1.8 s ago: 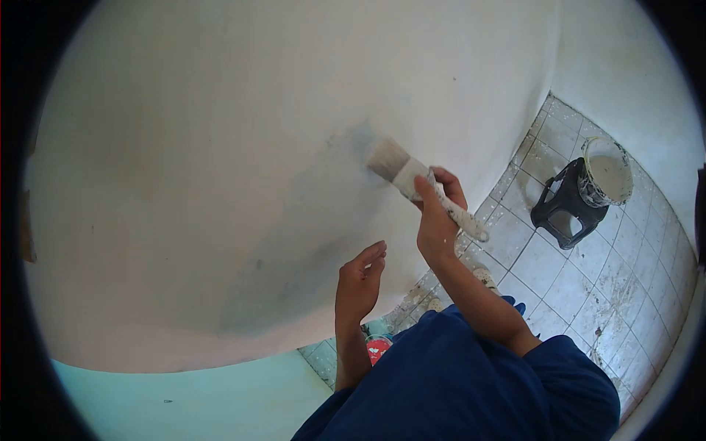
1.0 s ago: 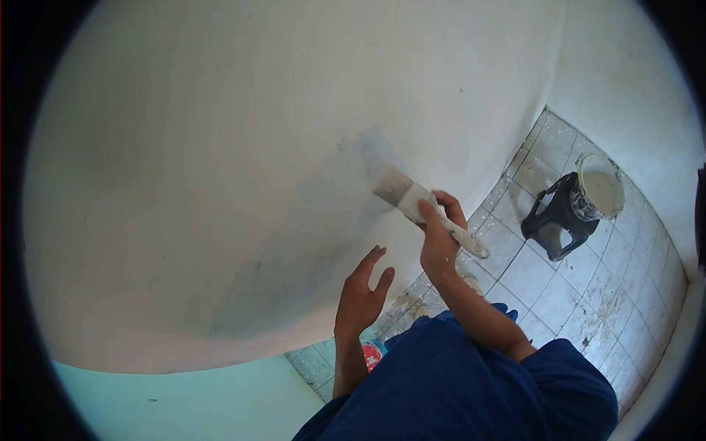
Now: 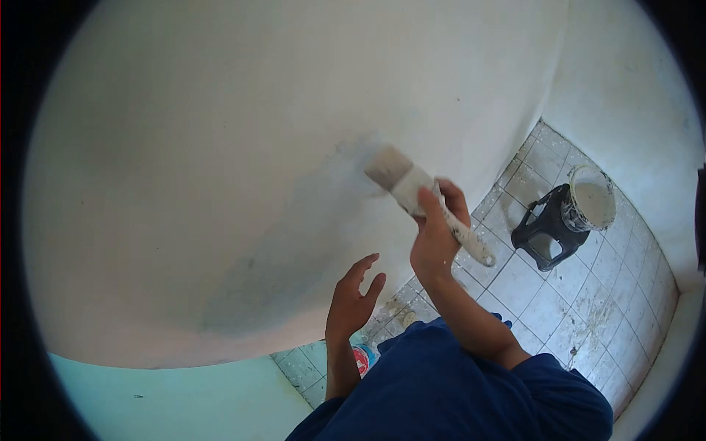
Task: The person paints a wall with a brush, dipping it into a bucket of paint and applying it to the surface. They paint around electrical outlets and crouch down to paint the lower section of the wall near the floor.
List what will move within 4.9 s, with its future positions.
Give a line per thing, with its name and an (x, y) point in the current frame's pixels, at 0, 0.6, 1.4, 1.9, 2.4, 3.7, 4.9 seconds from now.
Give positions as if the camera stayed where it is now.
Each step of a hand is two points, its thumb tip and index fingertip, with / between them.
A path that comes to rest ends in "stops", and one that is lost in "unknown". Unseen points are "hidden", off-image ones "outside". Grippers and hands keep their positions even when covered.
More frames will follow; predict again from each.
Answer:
white paint brush: (427, 201) (399, 205) (421, 209) (435, 224) (451, 234) hidden (87, 261)
left hand: (384, 276)/(376, 257) (388, 281)/(381, 260) (388, 284)/(382, 264) (390, 286)/(383, 266) (350, 294)/(351, 279) (176, 335)/(162, 310) (166, 340)/(150, 323)
right hand: (424, 193)/(434, 184) (397, 196)/(408, 186) (422, 205)/(430, 199) (434, 216)/(438, 212) (450, 224)/(452, 220) unknown

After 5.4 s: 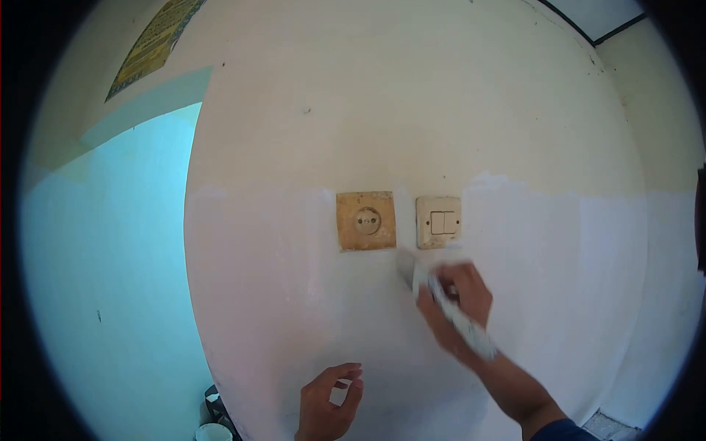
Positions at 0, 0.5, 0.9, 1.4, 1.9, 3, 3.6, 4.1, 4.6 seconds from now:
white paint brush: (441, 301) (452, 331) (374, 394) outside hidden hidden hidden hidden hidden
left hand: (360, 381)/(360, 367) (317, 395)/(316, 381) (277, 401)/(274, 389) (284, 412)/(286, 400) outside unknown
right hand: (424, 290)/(436, 275) (445, 319)/(454, 308) (362, 388)/(374, 376) outside outside unknown

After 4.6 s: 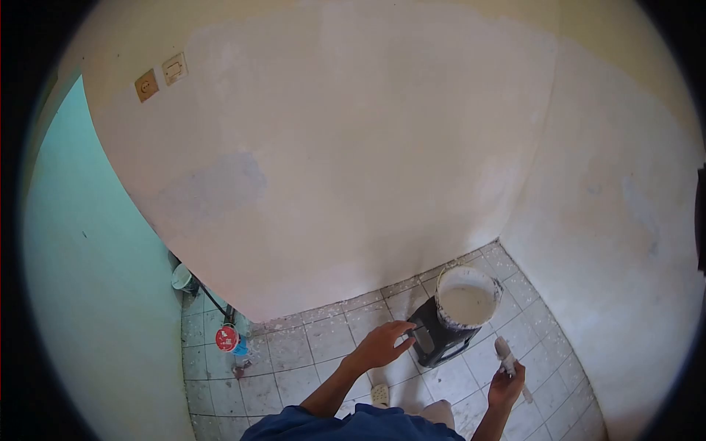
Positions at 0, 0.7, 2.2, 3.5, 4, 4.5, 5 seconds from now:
white paint brush: (511, 367) (508, 298) (482, 288) (390, 134) (332, 35) (330, 31) (316, 48)
left hand: (413, 340)/(413, 326) (458, 307)/(447, 289) (454, 314)/(446, 292) (309, 159)/(309, 156) (286, 112)/(286, 108) (280, 106)/(280, 103) (275, 110)/(275, 108)
right hand: (518, 363)/(514, 362) (509, 292)/(507, 291) (480, 286)/(480, 285) (390, 125)/(395, 126) (327, 26)/(334, 28) (327, 22)/(336, 23) (313, 37)/(323, 37)

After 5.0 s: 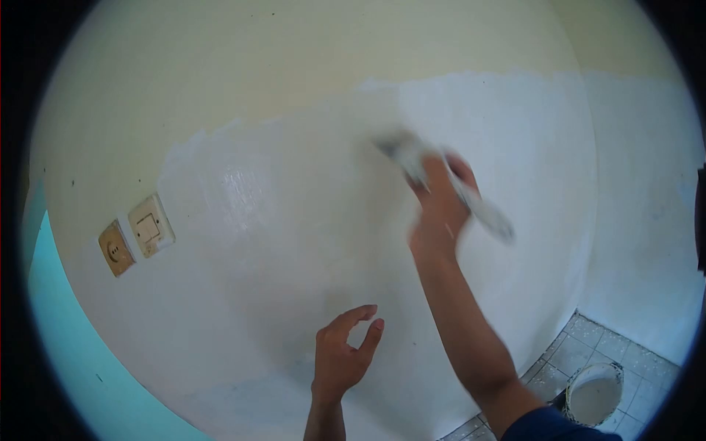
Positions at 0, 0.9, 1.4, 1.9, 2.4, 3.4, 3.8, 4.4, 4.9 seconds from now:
white paint brush: (439, 182) (471, 315) (457, 218) (467, 271) (484, 267) (607, 399) (591, 398) (613, 355) (510, 180)
left hand: (379, 321)/(373, 312) (385, 338)/(380, 330) (403, 335)/(395, 327) (409, 343)/(402, 337) (403, 362)/(397, 356) (567, 416)/(564, 405) (577, 423)/(574, 409) (550, 382)/(536, 371) (426, 299)/(403, 287)
right hand: (433, 159)/(443, 156) (468, 302)/(475, 300) (451, 205)/(459, 204) (463, 261)/(470, 257) (475, 260)/(479, 255) (601, 398)/(606, 393) (586, 400)/(588, 394) (617, 351)/(614, 347) (509, 165)/(506, 165)

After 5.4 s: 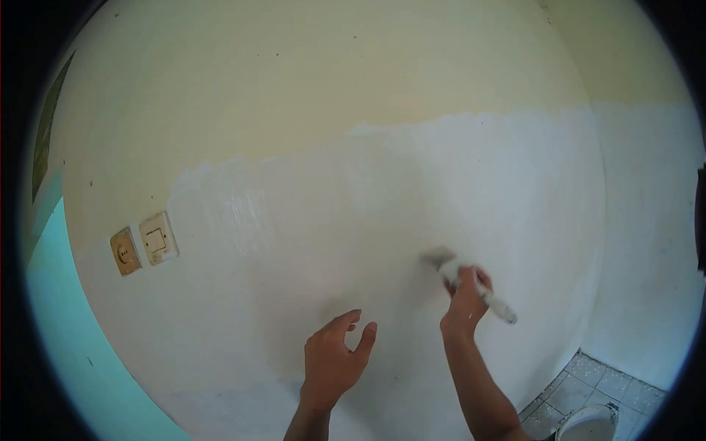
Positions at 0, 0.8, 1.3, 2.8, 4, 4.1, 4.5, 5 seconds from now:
white paint brush: (468, 282) (460, 238) (473, 345) outside (518, 393) (505, 389) (468, 426) (475, 391)
left hand: (373, 328)/(358, 315) (374, 355)/(362, 341) (389, 385)/(378, 372) outside (446, 436)/(440, 427) (435, 434)/(430, 425) (421, 436)/(416, 429) (420, 435)/(415, 427)
right hand: (465, 267)/(470, 267) (462, 229)/(465, 227) (466, 334)/(474, 331) outside/(575, 440) (519, 390)/(523, 385) (504, 385)/(510, 380) (467, 418)/(472, 418) (472, 386)/(479, 384)

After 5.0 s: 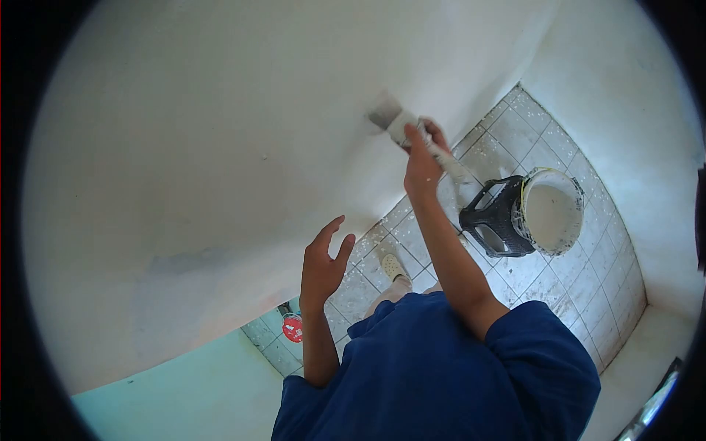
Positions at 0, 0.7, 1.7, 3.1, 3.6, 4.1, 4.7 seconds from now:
white paint brush: (417, 137) (401, 157) (391, 149) (358, 139) (348, 136) (349, 203) (333, 213)
left hand: (353, 236)/(342, 219) (339, 246)/(329, 231) (318, 256)/(308, 240) (316, 260)/(306, 242) (306, 260)/(297, 242) (301, 266)/(292, 248) (303, 279)/(295, 256)
right hand: (411, 129)/(421, 123) (394, 147)/(403, 142) (382, 133)/(392, 126) (350, 124)/(371, 102) (334, 114)/(354, 98) (343, 194)/(353, 183) (322, 200)/(332, 190)

